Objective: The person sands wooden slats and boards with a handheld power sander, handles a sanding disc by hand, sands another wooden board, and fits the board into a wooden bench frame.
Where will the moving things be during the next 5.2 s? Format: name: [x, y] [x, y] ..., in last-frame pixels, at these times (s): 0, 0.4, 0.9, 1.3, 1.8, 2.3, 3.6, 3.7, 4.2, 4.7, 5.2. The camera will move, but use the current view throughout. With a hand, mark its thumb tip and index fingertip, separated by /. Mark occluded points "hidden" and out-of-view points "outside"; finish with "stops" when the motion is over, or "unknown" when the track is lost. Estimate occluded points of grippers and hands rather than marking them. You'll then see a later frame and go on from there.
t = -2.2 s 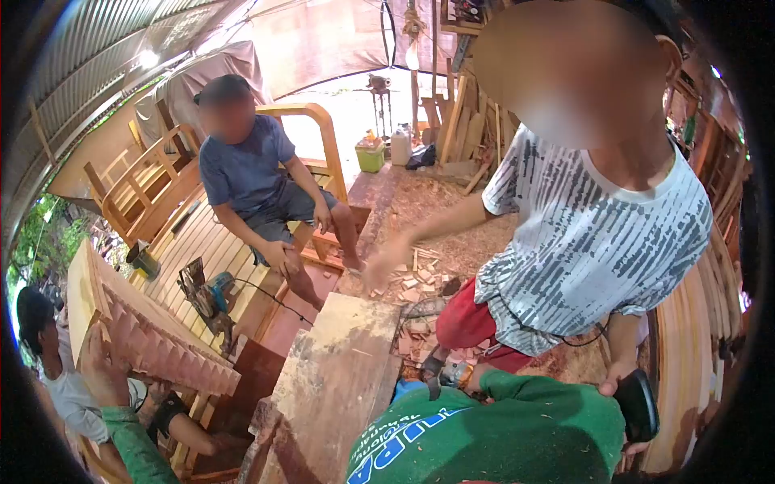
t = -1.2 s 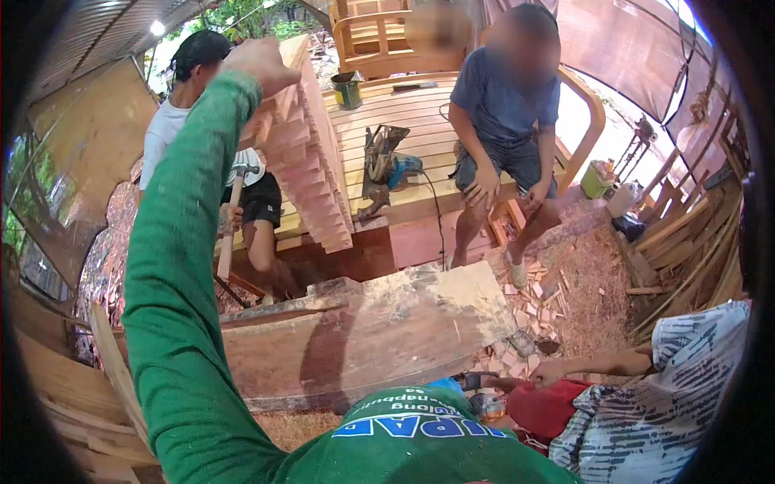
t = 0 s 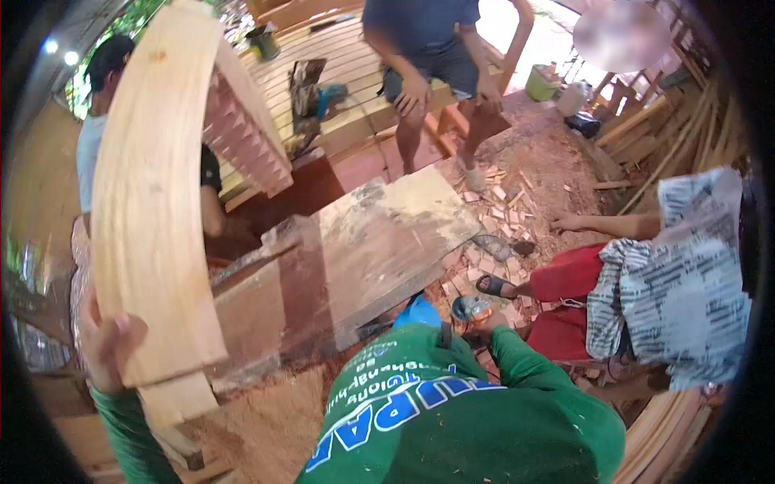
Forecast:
pair of pale wooden boards: [151, 206] [314, 274] [369, 267] [357, 272] [328, 283] [320, 283] [319, 283] [322, 283] [319, 286] stops
orange angle grinder sander: [473, 312] [481, 342] [482, 400] [500, 348] [407, 259] [385, 245] [334, 306] [329, 307] [349, 284] [354, 278] [375, 251]
round sanding disc with black backing pad: hidden hidden hidden [482, 331] [375, 255] [346, 230] [307, 298] [303, 299] [325, 276] [329, 269] [343, 234]
left hand: [116, 319]/[111, 271] [265, 360]/[268, 317] [292, 331]/[300, 303] [287, 322]/[289, 297] [321, 339]/[300, 304] [375, 333]/[374, 310] [270, 335]/[253, 310] [274, 335]/[258, 310] [270, 333]/[263, 314] [268, 332]/[261, 313] [353, 330]/[360, 297]
right hand: [471, 330]/[487, 323] [474, 362]/[488, 350] [469, 408]/[485, 406] [485, 364]/[498, 352] [407, 281]/[419, 254] [376, 270]/[379, 251] [329, 327]/[348, 303] [324, 326]/[343, 304] [341, 305]/[358, 285] [346, 298]/[358, 280] [364, 268]/[371, 259]

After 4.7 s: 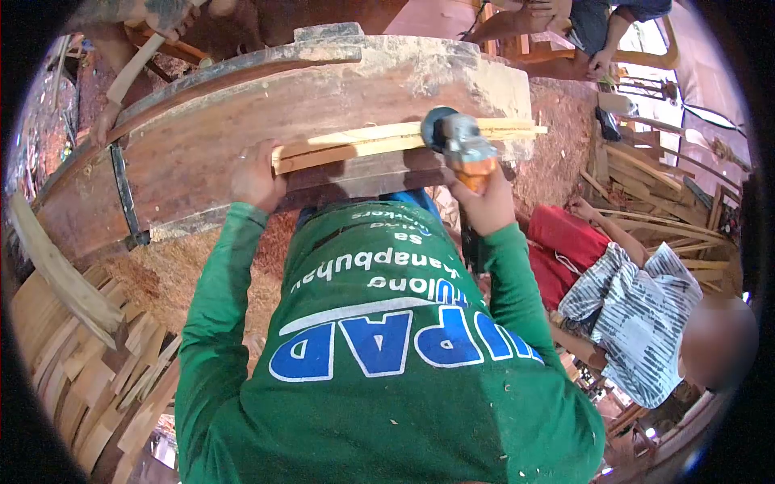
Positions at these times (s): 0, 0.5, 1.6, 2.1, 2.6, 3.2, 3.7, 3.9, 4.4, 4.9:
pair of pale wooden boards: [400, 137] [405, 139] [373, 138] [377, 139] [383, 135] [402, 134] [383, 138] [383, 138] [434, 134] [436, 131]
orange angle grinder sander: [472, 161] [531, 158] [433, 160] [326, 172] [365, 168] [483, 168] [489, 110] [469, 110] [412, 173] [530, 160]
round sanding disc with black backing pad: [438, 129] [502, 112] [388, 139] [280, 162] [318, 151] [439, 130] [434, 43] [408, 68] [384, 143] [506, 132]
left hand: [277, 173]/[275, 141] [443, 223]/[461, 184] [261, 171]/[256, 163] [256, 171]/[256, 166] [261, 167]/[263, 161] [296, 160]/[283, 138] [478, 240]/[476, 237] [451, 229]/[442, 211] [309, 170]/[301, 136] [304, 168]/[306, 139]
right hand: [453, 181]/[469, 163] [513, 169]/[511, 158] [415, 187]/[431, 156] [328, 204]/[347, 161] [364, 197]/[379, 159] [461, 190]/[470, 164] [460, 134]/[468, 104] [444, 144]/[456, 106] [412, 200]/[440, 172] [512, 175]/[532, 167]

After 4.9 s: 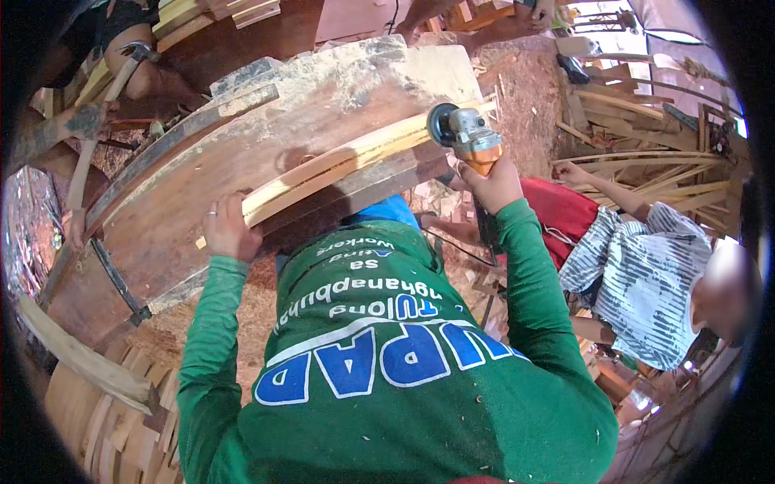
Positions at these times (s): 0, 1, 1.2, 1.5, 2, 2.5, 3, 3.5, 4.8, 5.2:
pair of pale wooden boards: [361, 152] [396, 195] stops
orange angle grinder sander: [478, 145] [486, 253] [481, 260] [476, 259] [471, 277] [431, 242] [266, 228] [264, 364] [275, 337] [274, 337]
round sanding disc with black backing pad: [443, 123] [477, 186] [471, 186] [471, 187] [451, 187] [331, 206] [204, 276] [300, 329] [303, 268] [295, 288]
left hand: [252, 224]/[243, 199] [457, 287]/[469, 211] [465, 305]/[497, 255] [458, 282]/[492, 233] [458, 320]/[490, 276] [383, 277]/[379, 192] [272, 239]/[211, 200] [323, 348]/[321, 282] [315, 337]/[321, 257] [325, 328]/[312, 245]
right hand: [461, 169]/[484, 151] [525, 233]/[469, 249] [518, 234]/[468, 255] [512, 237]/[462, 265] [505, 236]/[447, 246] [466, 243]/[400, 263] [363, 254]/[355, 212] [315, 390]/[291, 381] [451, 169]/[439, 85] [319, 356]/[257, 342]

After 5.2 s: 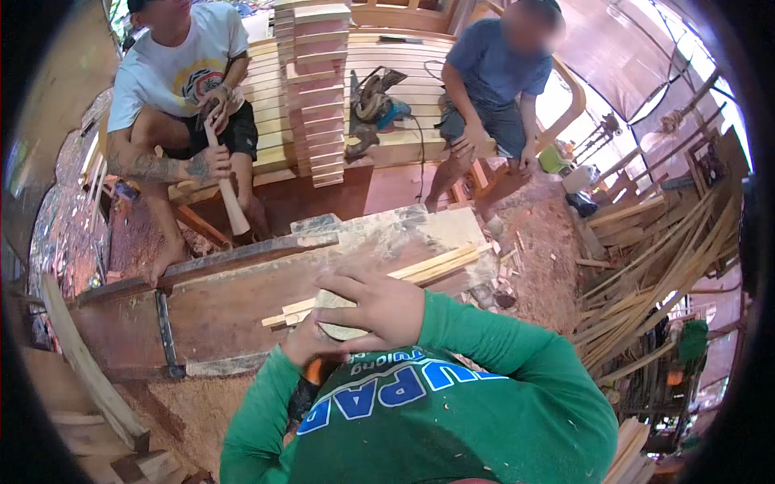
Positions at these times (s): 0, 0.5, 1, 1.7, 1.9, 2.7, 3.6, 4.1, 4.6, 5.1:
orange angle grinder sander: [312, 373] [306, 376] [294, 374] [238, 329] stops
round sanding disc with black backing pad: [343, 312] [344, 311] [310, 327] [361, 298] [361, 275] [349, 275] [329, 302] [342, 300] [377, 318] [508, 343]
left hand: [353, 356]/[354, 309] [344, 365]/[350, 312] [328, 359]/[327, 314] [246, 321]/[231, 294] [254, 322]/[239, 295] [247, 322]/[232, 297] [234, 277]/[229, 254] [336, 302]/[332, 273] [370, 344]/[373, 287] [507, 362]/[515, 318]
right hand: [348, 346]/[319, 314] [371, 340]/[342, 314] [319, 349]/[298, 311] [359, 285]/[360, 270] [362, 255]/[365, 250] [360, 270]/[362, 251] [347, 289]/[344, 279] [347, 326]/[356, 275] [386, 339]/[392, 290] [511, 354]/[516, 320]

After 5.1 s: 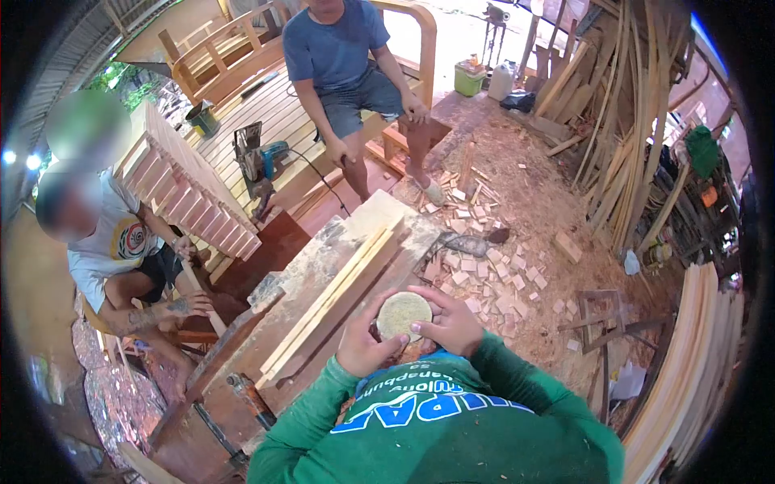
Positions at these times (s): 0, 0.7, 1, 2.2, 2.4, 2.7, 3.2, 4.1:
round sanding disc with black backing pad: [404, 318] [573, 265] [595, 267] [660, 180] [676, 179] [685, 186] [712, 208] [733, 260]
left hand: [409, 340]/[396, 291] [575, 268]/[571, 245] [601, 264]/[598, 249] [661, 182]/[663, 178] [677, 183]/[678, 181] [686, 189]/[687, 190] [715, 205]/[715, 214] [738, 257]/[733, 269]
right hand: [415, 328]/[410, 288] [588, 274]/[580, 253] [602, 270]/[597, 261] [662, 184]/[660, 183] [677, 185]/[675, 181] [686, 189]/[686, 188] [713, 213]/[712, 217] [732, 263]/[731, 269]

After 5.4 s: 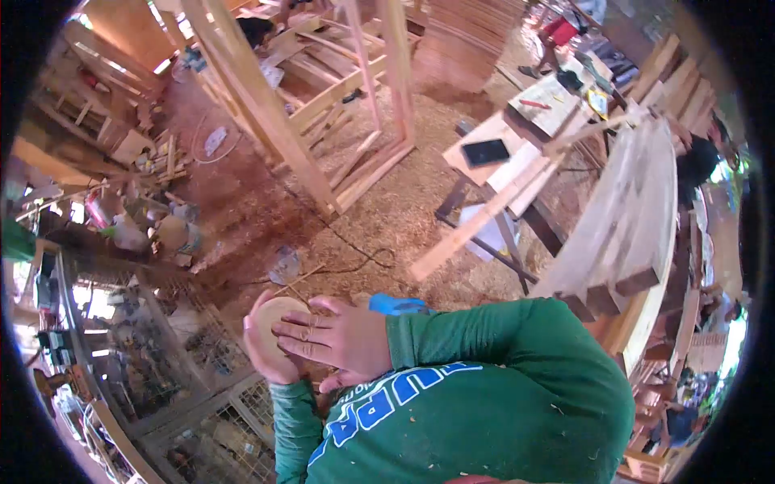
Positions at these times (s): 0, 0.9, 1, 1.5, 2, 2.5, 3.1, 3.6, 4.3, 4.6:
round sanding disc with black backing pad: [281, 330] [133, 296] [122, 287] [114, 191] [125, 150] [155, 122] [199, 68] [200, 44] [189, 39] [193, 35]
left hand: [241, 323]/[270, 294] [132, 302]/[141, 271] [118, 291]/[129, 264] [103, 188]/[123, 181] [116, 145]/[132, 141] [130, 133]/[133, 133] [142, 99]/[143, 99] [152, 73]/[154, 75] [146, 61]/[150, 63] [155, 53]/[158, 55]
right hand: [326, 388]/[280, 341] [149, 307]/[123, 295] [140, 301]/[116, 285] [135, 203]/[116, 185] [135, 159]/[128, 145] [150, 126]/[158, 123] [198, 67]/[204, 62] [200, 43]/[204, 40] [188, 38]/[193, 36] [191, 34]/[196, 32]

